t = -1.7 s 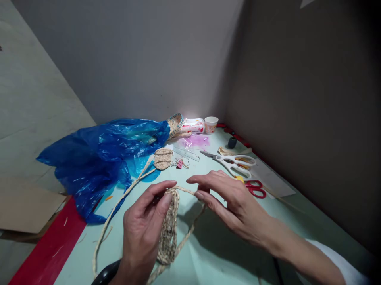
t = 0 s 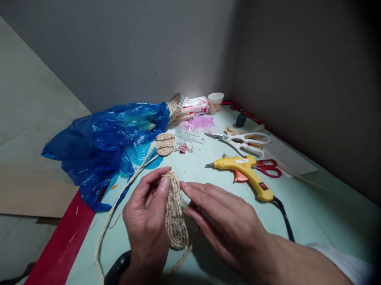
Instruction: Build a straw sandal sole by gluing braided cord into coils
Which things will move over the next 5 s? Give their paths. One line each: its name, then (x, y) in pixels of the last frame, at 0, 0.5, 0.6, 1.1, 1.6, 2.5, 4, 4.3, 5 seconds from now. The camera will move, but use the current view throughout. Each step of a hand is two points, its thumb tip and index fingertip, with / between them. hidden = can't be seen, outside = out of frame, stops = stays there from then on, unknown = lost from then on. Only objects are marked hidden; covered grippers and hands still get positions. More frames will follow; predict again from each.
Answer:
coiled braided straw sole: (175, 211) (174, 211) (173, 210) (173, 209) (170, 208) (184, 192) (180, 194) (161, 192) (24, 178)
left hand: (169, 176)/(167, 172) (166, 175)/(163, 173) (164, 174)/(160, 172) (164, 174)/(161, 171) (163, 173)/(159, 172) (156, 167)/(165, 169) (181, 175)/(179, 176) unknown
right hand: (191, 210)/(178, 193) (193, 214)/(172, 194) (193, 215)/(171, 196) (193, 220)/(175, 195) (187, 225)/(171, 197) (197, 191)/(179, 178) (191, 198)/(182, 169) (187, 242)/(172, 203) unknown

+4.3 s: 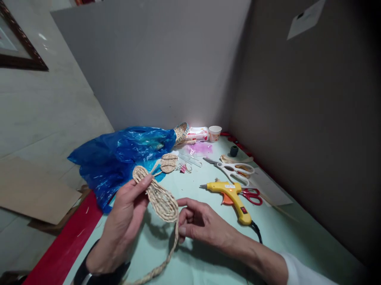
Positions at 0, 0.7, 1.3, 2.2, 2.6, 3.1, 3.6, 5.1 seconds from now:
coiled braided straw sole: (164, 197) (115, 173) (164, 196) (179, 203) (178, 201) (191, 182) (186, 186) (181, 199)
right hand: (177, 232)/(169, 209) (200, 212)/(195, 216) (202, 152)/(195, 151) (184, 206)/(180, 195) (186, 205)/(182, 194) (199, 184)/(194, 176) (199, 191)/(192, 177) (183, 209)/(178, 193)

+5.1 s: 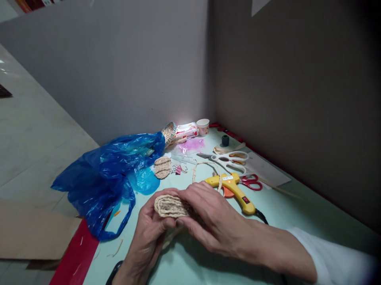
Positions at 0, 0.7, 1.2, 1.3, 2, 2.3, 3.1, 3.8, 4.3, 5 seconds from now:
coiled braided straw sole: (176, 207) (179, 203) (179, 204) (179, 205) (180, 205) (179, 211) (180, 209) (178, 214) (183, 210) (187, 209)
left hand: (175, 219)/(171, 193) (179, 205)/(170, 192) (182, 205)/(173, 191) (182, 204)/(173, 191) (180, 202)/(173, 191) (181, 207)/(171, 194) (179, 205)/(178, 199) (186, 215)/(186, 206) (188, 211)/(181, 195) (180, 202)/(181, 195)
right hand: (180, 219)/(172, 202) (187, 209)/(184, 206) (189, 210)/(184, 205) (189, 213)/(183, 205) (190, 211)/(188, 209) (194, 218)/(186, 212) (196, 215)/(187, 208) (192, 225)/(186, 217) (188, 217)/(191, 215) (187, 219)/(176, 188)

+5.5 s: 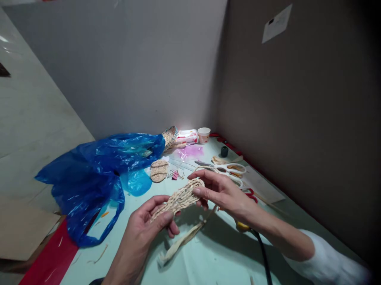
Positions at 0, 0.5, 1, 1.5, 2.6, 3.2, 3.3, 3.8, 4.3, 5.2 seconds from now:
coiled braided straw sole: (179, 200) (179, 206) (182, 219) (184, 221) (179, 215) (187, 170) (187, 172) (184, 178) (184, 180) (183, 176)
left hand: (173, 206)/(173, 202) (176, 212)/(174, 208) (180, 217)/(182, 229) (183, 218)/(182, 231) (171, 204)/(184, 215) (150, 191)/(147, 193) (151, 191)/(147, 194) (138, 187)/(143, 188) (141, 189)/(138, 183) (140, 192)/(137, 214)
right hand: (192, 188)/(189, 181) (191, 197)/(185, 187) (188, 229)/(181, 205) (189, 230)/(180, 207) (193, 186)/(191, 185) (210, 161)/(207, 160) (210, 161)/(206, 157) (207, 167)/(202, 161) (206, 170)/(203, 168) (206, 175)/(206, 174)

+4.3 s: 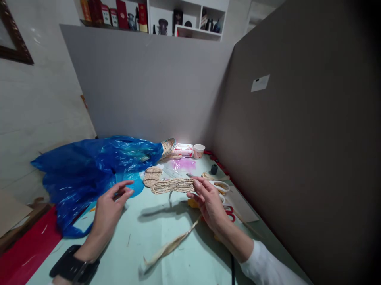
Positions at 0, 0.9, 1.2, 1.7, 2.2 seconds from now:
coiled braided straw sole: (174, 186) (174, 183) (182, 178) (167, 189) (157, 196)
left hand: (135, 188)/(132, 183) (136, 190)/(129, 209) (131, 218)/(130, 221) (163, 210)/(166, 203) (163, 196)/(161, 193)
right hand: (194, 180)/(192, 179) (194, 185)/(194, 184) (200, 181)/(202, 179) (196, 189)/(193, 188) (186, 196)/(178, 197)

